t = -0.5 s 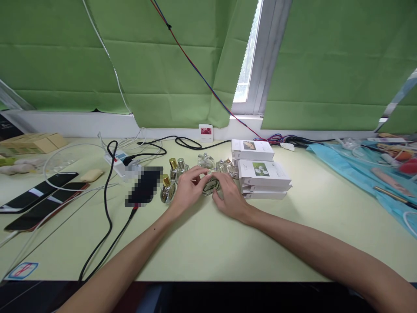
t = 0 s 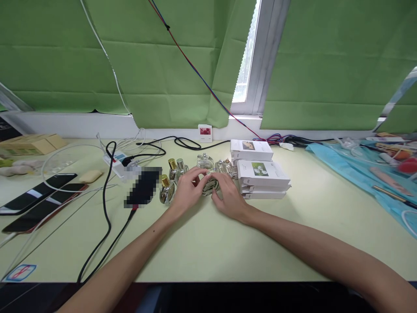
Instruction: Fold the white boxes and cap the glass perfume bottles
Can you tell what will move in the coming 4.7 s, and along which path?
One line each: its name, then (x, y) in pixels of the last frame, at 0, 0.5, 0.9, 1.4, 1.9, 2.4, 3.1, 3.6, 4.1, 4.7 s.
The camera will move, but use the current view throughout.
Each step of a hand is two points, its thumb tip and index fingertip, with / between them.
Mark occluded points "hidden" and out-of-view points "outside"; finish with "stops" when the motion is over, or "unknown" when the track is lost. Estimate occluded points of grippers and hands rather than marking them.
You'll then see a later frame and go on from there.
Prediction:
left hand: (211, 175)/(211, 176) (210, 175)/(210, 176) (210, 175)/(210, 175) (210, 175)/(210, 175) (210, 176)/(210, 175) (210, 176)/(210, 175) (212, 185)/(210, 172) (211, 184)/(209, 173) stops

